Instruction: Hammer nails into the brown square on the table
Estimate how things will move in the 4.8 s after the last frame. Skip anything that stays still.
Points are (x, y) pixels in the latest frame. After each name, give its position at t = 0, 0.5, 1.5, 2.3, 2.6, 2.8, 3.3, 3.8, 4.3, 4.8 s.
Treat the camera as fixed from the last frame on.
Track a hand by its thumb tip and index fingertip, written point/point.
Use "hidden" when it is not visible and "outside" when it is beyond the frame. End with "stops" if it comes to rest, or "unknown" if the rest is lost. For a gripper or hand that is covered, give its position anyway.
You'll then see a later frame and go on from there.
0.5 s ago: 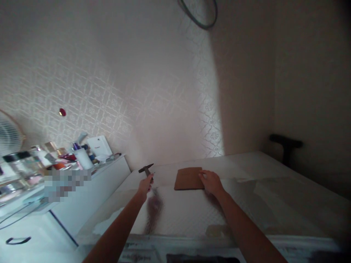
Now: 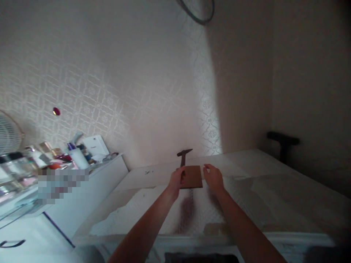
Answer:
dark hammer: (183, 165) (199, 168) (207, 173) stops
small metal nail: hidden hidden hidden hidden hidden hidden hidden (147, 174) (176, 172) (174, 177)
left hand: (186, 166)/(185, 173) (204, 166)/(204, 174) (215, 182)/(211, 187) (186, 183)/(182, 176) (181, 185)/(179, 182) (169, 180)/(169, 179) (145, 175)/(146, 174) (146, 175)/(147, 175) (174, 172)/(175, 173) (174, 176)/(174, 177)
right hand: (205, 168)/(204, 166) (213, 166)/(210, 164) (220, 163)/(216, 160) (207, 166)/(203, 164) (190, 179)/(187, 174) (189, 184)/(188, 179) stops

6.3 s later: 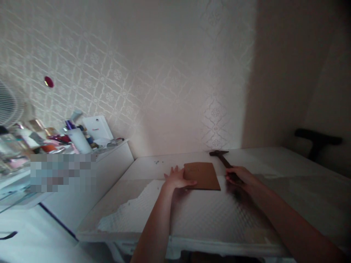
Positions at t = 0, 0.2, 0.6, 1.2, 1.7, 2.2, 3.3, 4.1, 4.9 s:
dark hammer: (228, 166) (221, 160) (204, 164) (204, 164) (204, 166) (204, 166) (204, 165) stops
right hand: (225, 171)/(225, 172) (224, 171)/(219, 163) (213, 177)/(205, 165) (213, 177)/(206, 165) stops

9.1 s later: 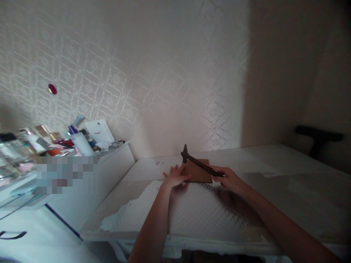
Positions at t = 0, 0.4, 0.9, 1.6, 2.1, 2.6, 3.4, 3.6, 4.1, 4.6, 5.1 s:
dark hammer: (202, 165) (203, 165) (202, 166) (209, 165) stops

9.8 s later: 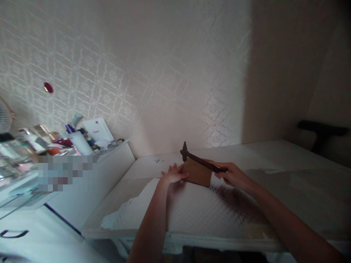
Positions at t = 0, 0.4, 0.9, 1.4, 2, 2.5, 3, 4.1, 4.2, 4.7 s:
dark hammer: (203, 162) (205, 161) (210, 154) (231, 155) (226, 159) (228, 162) stops
left hand: (190, 175)/(182, 165) (190, 175)/(182, 165) (191, 174)/(183, 165) (197, 175)/(186, 167) (189, 167)/(182, 164) (184, 166)/(179, 165) (184, 167)/(180, 165) (159, 165)/(160, 160) (155, 164)/(155, 159) (152, 164)/(157, 162)
right hand: (218, 176)/(205, 163) (218, 175)/(207, 162) (221, 168)/(214, 156) (241, 168)/(235, 161) (230, 165)/(229, 160) unknown

